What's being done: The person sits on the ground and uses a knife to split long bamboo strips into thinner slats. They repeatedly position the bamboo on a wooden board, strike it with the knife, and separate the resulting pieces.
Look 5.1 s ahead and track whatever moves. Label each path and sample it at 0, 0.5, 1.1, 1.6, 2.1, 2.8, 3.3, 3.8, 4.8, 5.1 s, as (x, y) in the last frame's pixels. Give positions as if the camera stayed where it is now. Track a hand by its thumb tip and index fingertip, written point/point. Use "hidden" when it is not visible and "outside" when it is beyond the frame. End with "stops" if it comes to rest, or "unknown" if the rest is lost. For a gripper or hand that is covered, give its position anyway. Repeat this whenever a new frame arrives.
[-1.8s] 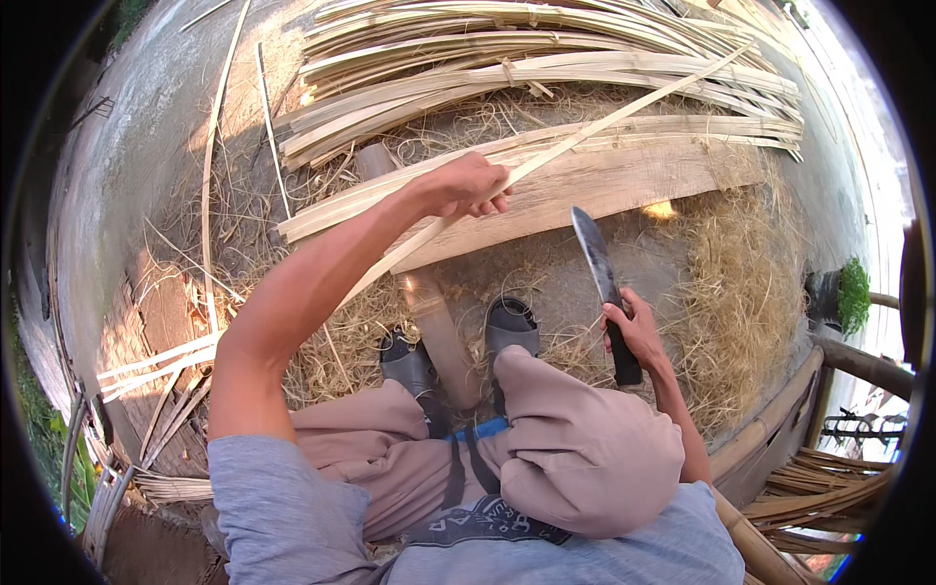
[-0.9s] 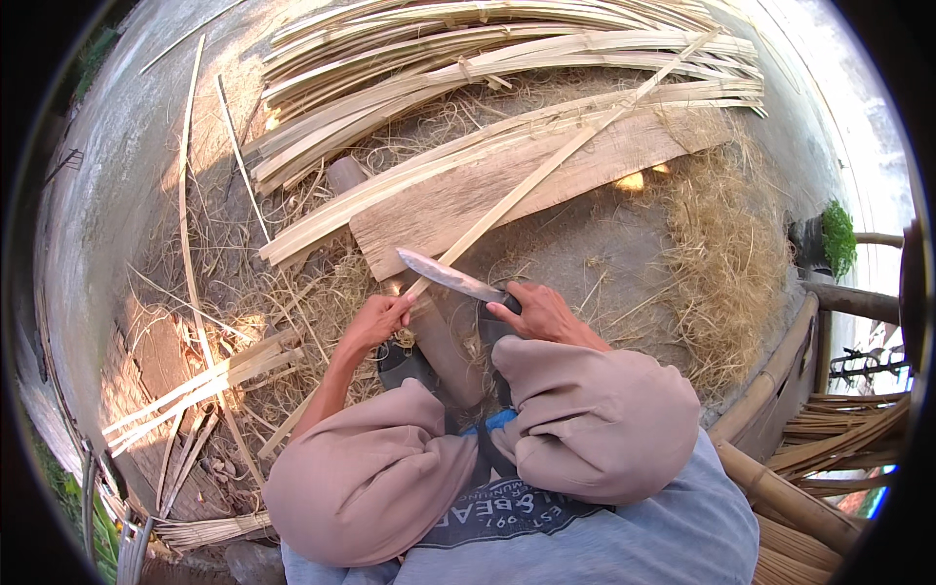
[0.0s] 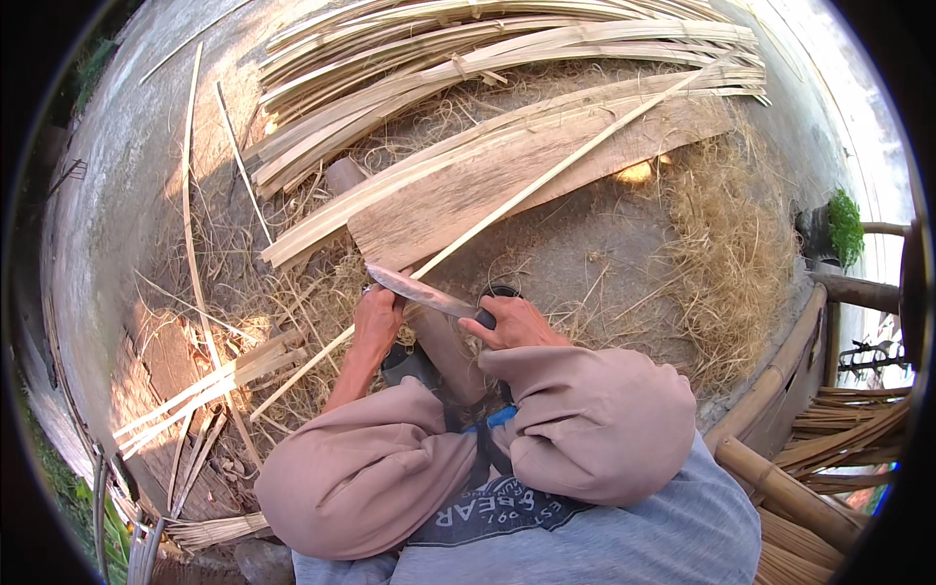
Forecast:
large knife with black handle: (436, 298) (482, 254) (446, 295) (463, 271) (547, 209) (589, 177) (495, 253) (503, 245) (618, 182) (629, 180)
long thin bamboo strip: (468, 235) (465, 241) (464, 247) (464, 242) (450, 262) (465, 252) (462, 246) (443, 263) (428, 275) (422, 279)
left hand: (405, 290)/(407, 274) (408, 297)/(400, 275) (417, 291)/(415, 281) (416, 296)/(398, 301) (380, 333)/(365, 342) (425, 321)/(412, 285) (418, 294)/(414, 274) (386, 330)/(381, 312) (315, 386)/(313, 371) (304, 396)/(302, 383)
right hand: (469, 316)/(494, 308) (501, 282)/(526, 288) (475, 319)/(502, 318) (492, 289)/(520, 293) (561, 238)/(581, 256) (585, 192)/(592, 222) (532, 261)/(555, 270) (527, 267)/(553, 271) (607, 207)/(625, 228) (627, 191)/(637, 218)

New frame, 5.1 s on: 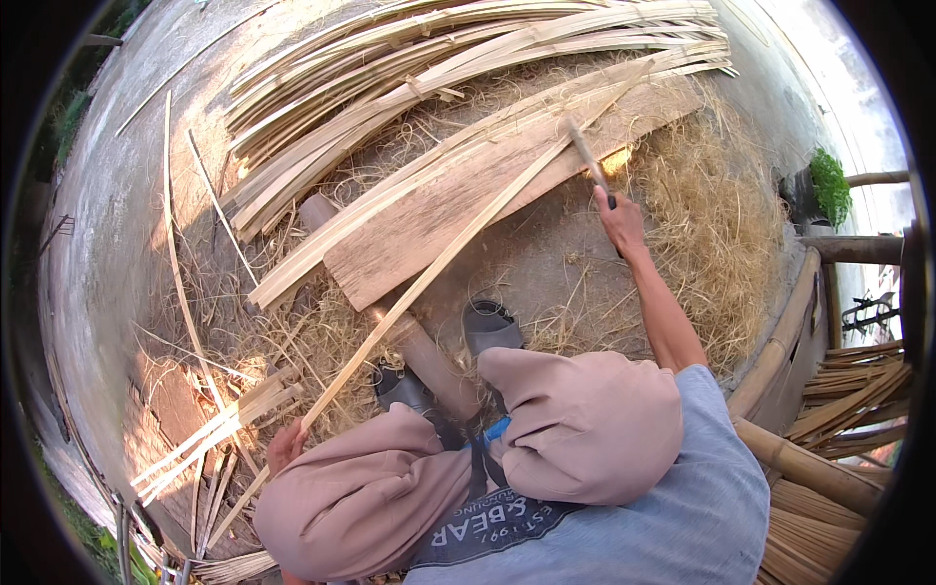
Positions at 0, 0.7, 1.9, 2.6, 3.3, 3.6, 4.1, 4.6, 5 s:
large knife with black handle: (597, 175) (501, 234) (606, 168) (527, 229) (501, 252) (494, 256) (487, 258) (456, 286) (508, 247)
long thin bamboo strip: (405, 303) (413, 284) (389, 306) stops
left hand: (306, 430)/(302, 418) (338, 396)/(330, 387) (301, 432)/(294, 419) (306, 415)/(299, 399) (333, 387)/(327, 372) (335, 382)/(329, 368) (336, 380)/(330, 366) (339, 377)/(336, 362) (339, 378)/(338, 362)
right hand: (597, 187)/(611, 212) (521, 258)/(551, 266) (600, 176)/(607, 202) (511, 259)/(521, 285) (489, 271)/(500, 298) (479, 285)/(491, 306) (470, 289)/(484, 315) (471, 293)/(485, 315) (491, 266)/(496, 295)

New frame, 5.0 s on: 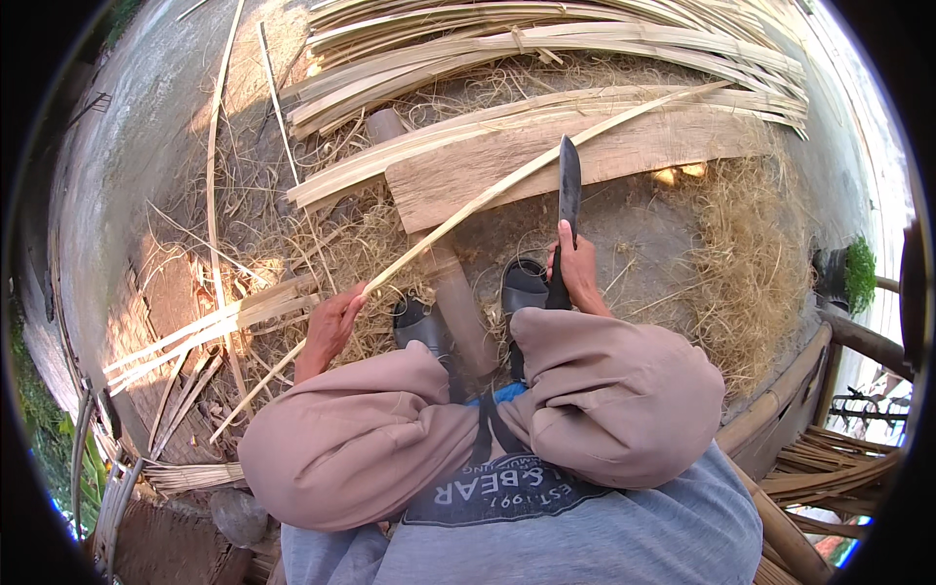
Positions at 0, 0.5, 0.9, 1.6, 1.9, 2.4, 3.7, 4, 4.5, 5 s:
large knife with black handle: (569, 216) (520, 237) (550, 213) (510, 212) (608, 177) (593, 172) (533, 215) (534, 221) (605, 173) (496, 233)
long thin bamboo strip: (433, 237) (431, 238) (433, 248) (436, 243) (446, 241) (431, 258) (439, 252) (438, 251) (416, 264) (434, 256)
left hand: (360, 301)/(361, 285) (362, 295)/(365, 279) (376, 295)/(374, 280) (382, 298)/(364, 306) (381, 298)/(364, 305) (336, 350)/(326, 362) (420, 271)/(402, 287) (413, 273)/(398, 289) (358, 310)/(348, 327) (399, 286)/(382, 300)
right hand: (548, 229)/(543, 259) (525, 247)/(526, 275) (543, 239)/(547, 236) (517, 247)/(535, 256) (585, 202)/(597, 224) (600, 201)/(616, 219) (547, 246)/(559, 261) (562, 239)/(577, 253) (603, 198)/(613, 225) (531, 256)/(551, 266)

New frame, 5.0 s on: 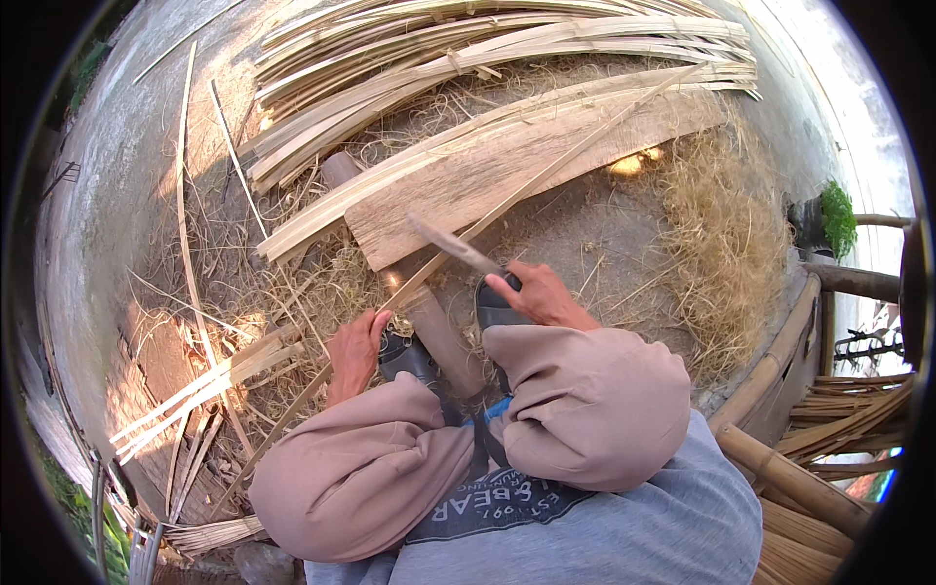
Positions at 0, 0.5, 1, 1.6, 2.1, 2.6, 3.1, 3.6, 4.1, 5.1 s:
large knife with black handle: (468, 254) (476, 266) (550, 212) (569, 184) (588, 168) (518, 217) (540, 208) (608, 173) (632, 186) (576, 183)
long thin bamboo strip: (411, 285) (411, 285) (413, 286) (397, 287) (378, 324) (432, 292) (394, 309) (348, 332) (372, 323) (405, 290)
left hand: (381, 319)/(367, 334) (380, 322)/(366, 334) (378, 324)/(365, 336) (355, 337)/(343, 350) (300, 421)/(292, 414) (431, 301)/(422, 285) (383, 320)/(387, 321) (321, 353)/(324, 363) (356, 334)/(346, 362) (400, 307)/(391, 288)
right hand: (504, 272)/(527, 279) (516, 273)/(536, 278) (560, 242)/(575, 258) (575, 211)/(590, 235) (594, 184)/(607, 208) (536, 244)/(552, 263) (563, 225)/(580, 246) (602, 183)/(612, 215) (613, 201)/(620, 228) (570, 200)/(577, 225)

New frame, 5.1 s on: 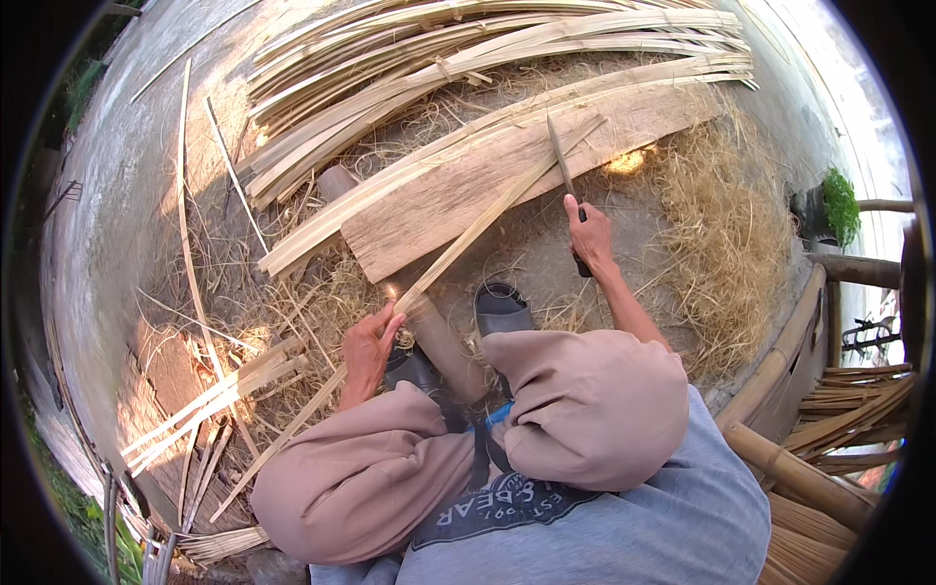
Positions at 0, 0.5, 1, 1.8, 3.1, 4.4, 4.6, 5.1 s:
large knife with black handle: (567, 184) (616, 167) (648, 161) (558, 174) (575, 171) (588, 179) (486, 253) (558, 184)
long thin bamboo strip: (402, 303) (403, 299) (363, 349) (391, 317) (376, 340) (407, 300) (402, 307) (394, 314)
left hand: (398, 320)/(388, 301) (404, 306)/(399, 300) (356, 358)/(357, 350) (387, 323)/(383, 332) (368, 346)/(366, 364) (401, 316)/(391, 303) (402, 317)/(392, 303) (394, 325)/(388, 310)
right hand: (562, 202)/(571, 227) (602, 182)/(612, 208) (624, 167)/(632, 196) (558, 199)/(577, 220) (575, 197)/(594, 210) (568, 200)/(583, 222) (526, 251)/(548, 259) (576, 202)/(597, 220)

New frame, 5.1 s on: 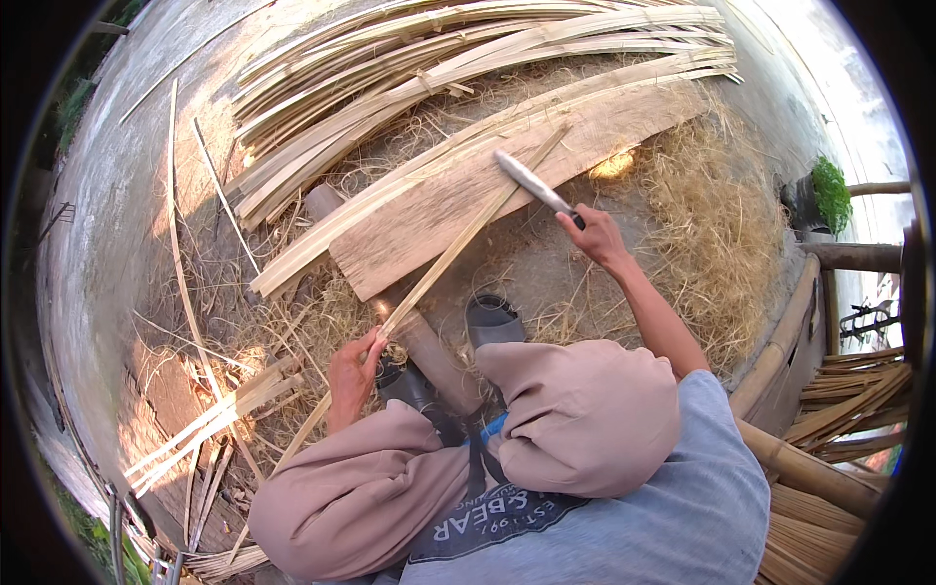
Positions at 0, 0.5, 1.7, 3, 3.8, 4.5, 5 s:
large knife with black handle: (543, 192) (581, 174) (528, 208) (595, 170) (499, 244) (538, 201) (590, 168)
long thin bamboo strip: (385, 331) (391, 329) (382, 328) (378, 351) (377, 349) (388, 337) (394, 334)
left hand: (385, 341)/(378, 327) (389, 341)/(383, 327) (378, 341)/(375, 330) (380, 360)/(374, 350) (381, 359)/(373, 348) (385, 347)/(381, 339) (390, 348)/(386, 341)
right hand: (561, 209)/(583, 226) (573, 191)/(587, 218) (561, 213)/(583, 229) (586, 184)/(603, 204) (532, 251)/(555, 262) (569, 193)/(591, 212) (577, 187)/(597, 204)

